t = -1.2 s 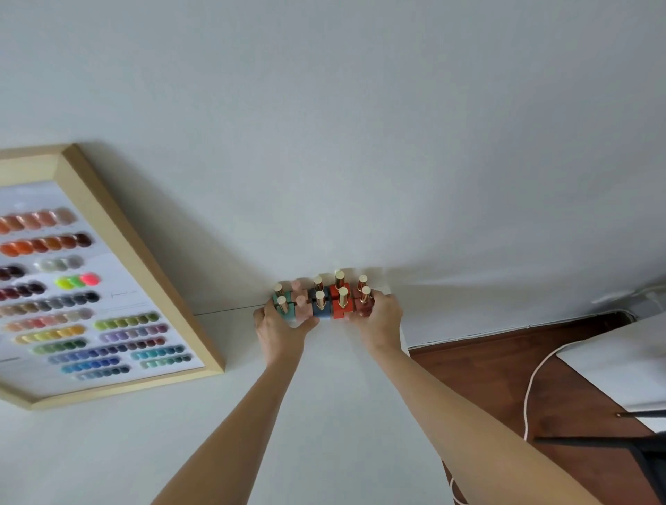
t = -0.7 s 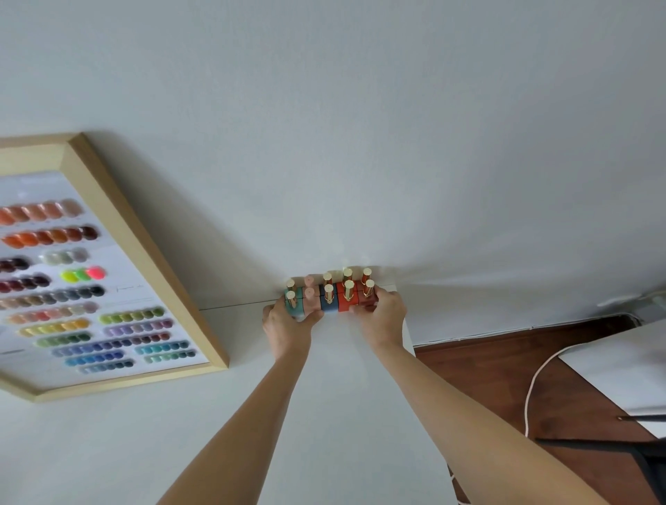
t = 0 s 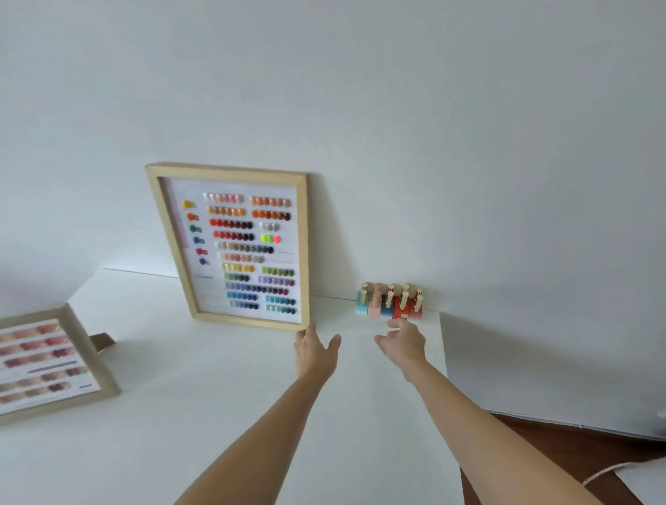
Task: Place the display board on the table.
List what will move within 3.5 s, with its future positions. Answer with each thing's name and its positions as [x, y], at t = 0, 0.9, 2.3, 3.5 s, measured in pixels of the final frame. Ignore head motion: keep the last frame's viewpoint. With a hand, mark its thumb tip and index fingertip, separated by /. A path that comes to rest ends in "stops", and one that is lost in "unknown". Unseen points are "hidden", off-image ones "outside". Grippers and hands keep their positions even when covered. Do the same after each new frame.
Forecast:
small framed display board of nude nail colors: [36, 364] [36, 364] [50, 348] [133, 261]
left hand: [335, 334]/[312, 321] outside outside [64, 260]/[55, 225]
right hand: [376, 338]/[388, 325] [91, 408]/[110, 382] [93, 353]/[78, 308] [158, 275]/[146, 235]

